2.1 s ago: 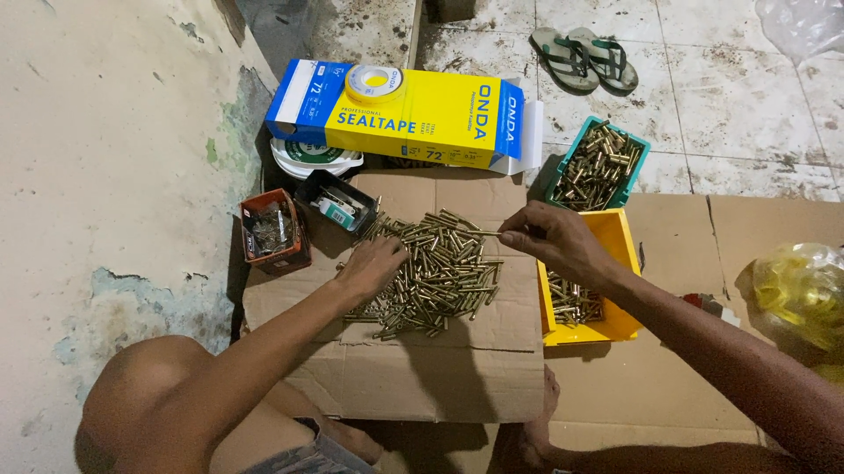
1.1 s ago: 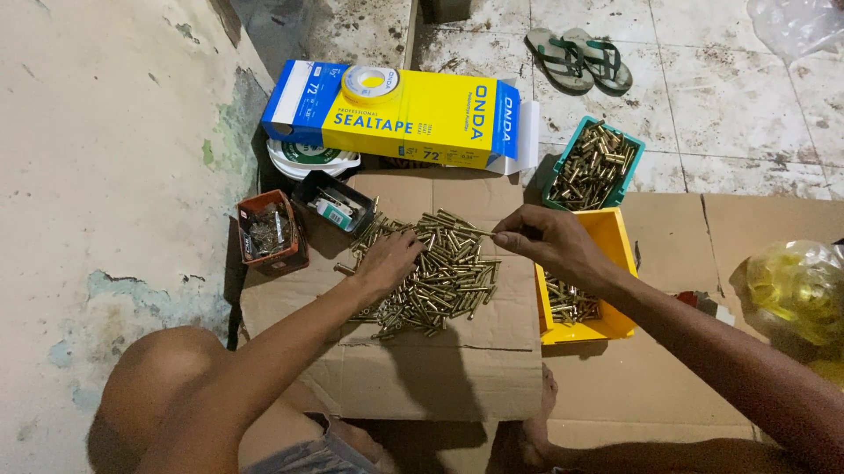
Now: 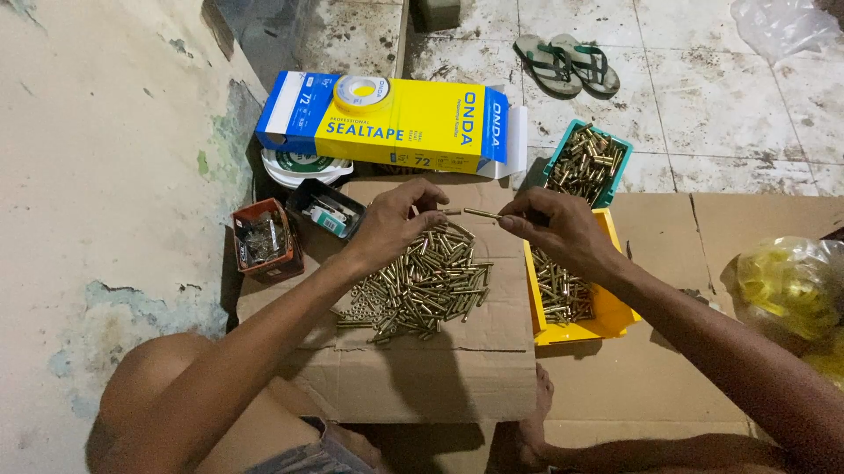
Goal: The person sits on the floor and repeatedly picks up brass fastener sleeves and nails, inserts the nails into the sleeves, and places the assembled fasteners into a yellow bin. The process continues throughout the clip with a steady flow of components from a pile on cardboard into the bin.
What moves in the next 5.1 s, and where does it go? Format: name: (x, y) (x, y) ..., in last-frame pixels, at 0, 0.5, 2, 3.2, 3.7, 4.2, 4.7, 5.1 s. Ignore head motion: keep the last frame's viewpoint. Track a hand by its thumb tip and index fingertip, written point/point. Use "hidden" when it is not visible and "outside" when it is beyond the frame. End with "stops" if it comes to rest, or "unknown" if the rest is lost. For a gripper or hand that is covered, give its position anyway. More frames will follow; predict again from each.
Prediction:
long brass fastener pin: (484, 215) (484, 224) (471, 241) (466, 255) (478, 234) (480, 221) (477, 219) (472, 228)
short brass sleeve: hidden hidden hidden hidden (454, 233) (455, 219) (453, 216) (458, 225)
left hand: (445, 213)/(443, 203) (448, 216)/(448, 210) (409, 270)/(420, 264) (409, 269)/(414, 266) (449, 240)/(448, 233) (452, 221)/(448, 217) (446, 218)/(446, 213) (453, 229)/(453, 224)
right hand: (501, 221)/(501, 214) (503, 231)/(506, 225) (485, 247)/(483, 242) (477, 260)/(477, 256) (495, 241)/(495, 234) (499, 227)/(498, 222) (495, 225)/(496, 220) (487, 234)/(487, 228)

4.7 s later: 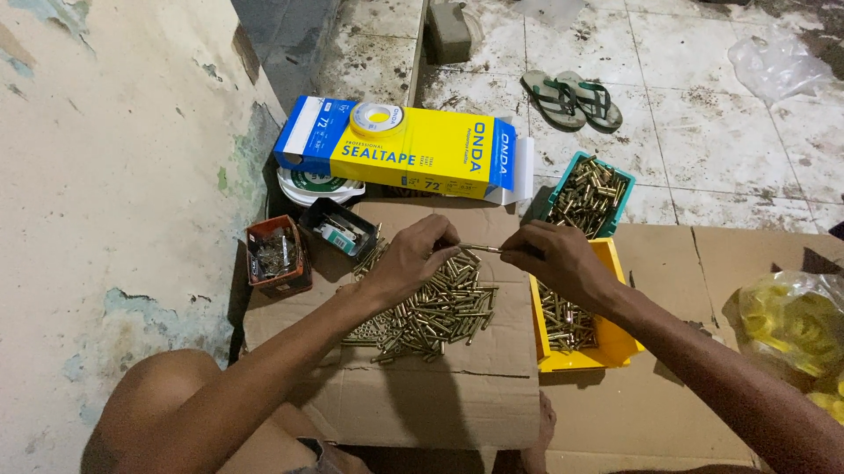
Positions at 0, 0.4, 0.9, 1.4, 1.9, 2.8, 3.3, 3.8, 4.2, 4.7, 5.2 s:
left hand: (458, 246)/(457, 242) (463, 258)/(464, 252) (473, 249)/(474, 244) (474, 251)/(478, 243) (385, 248)/(386, 245) (355, 277)/(364, 268) (354, 277)/(353, 268) (442, 247)/(440, 243) (464, 253)/(464, 247) (461, 252)/(468, 248) (467, 250)/(470, 240)
right hand: (504, 255)/(505, 250) (496, 264)/(496, 257) (485, 272)/(480, 263) (481, 262)/(479, 264) (486, 268)/(481, 265) (490, 271)/(487, 270) (491, 274)/(489, 272) (495, 266)/(489, 263) (485, 269)/(480, 266) stops

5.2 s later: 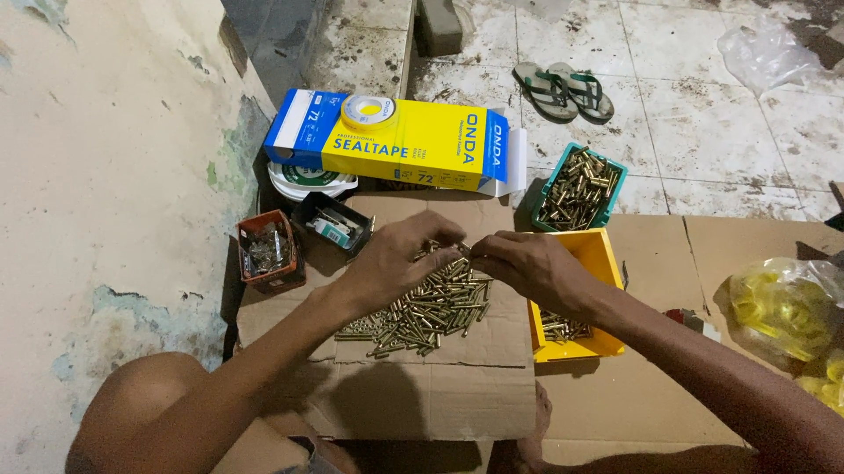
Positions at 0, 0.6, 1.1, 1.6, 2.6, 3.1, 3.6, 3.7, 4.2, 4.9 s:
left hand: (458, 247)/(461, 237) (348, 299)/(347, 296) (350, 308)/(361, 290) (347, 304)/(363, 296) (440, 244)/(445, 231) (451, 253)/(458, 245) stops

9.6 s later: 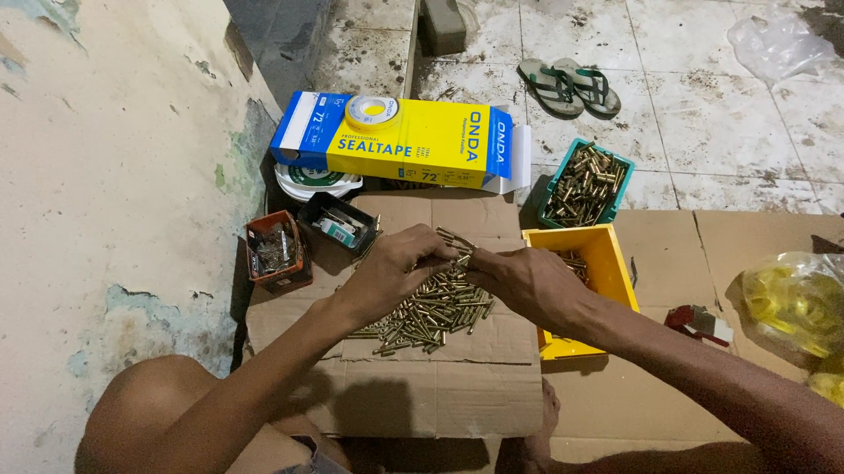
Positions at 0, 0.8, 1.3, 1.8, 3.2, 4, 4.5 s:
left hand: (447, 261)/(450, 256) (453, 260)/(460, 247) (416, 243)/(420, 236) (362, 288)/(369, 274) (369, 317)/(372, 301) (361, 323)/(371, 312) (367, 316)/(375, 304)
right hand: (473, 275)/(471, 272) (471, 276)/(469, 274) (481, 272)/(478, 270) (490, 266)/(486, 265) (487, 269)/(479, 265) stops

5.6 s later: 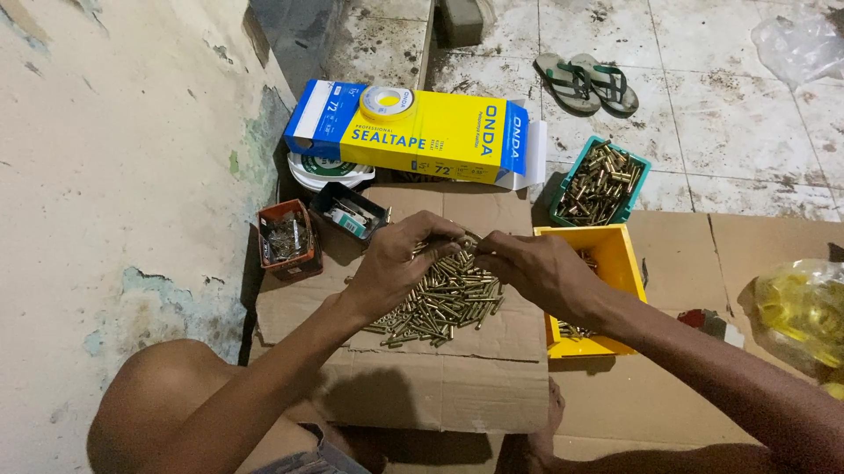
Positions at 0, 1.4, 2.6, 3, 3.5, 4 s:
left hand: (453, 242)/(461, 234) (456, 249)/(467, 252) (456, 252)/(467, 249) (459, 248)/(458, 249) (457, 247)/(462, 243) (457, 253)/(465, 248)

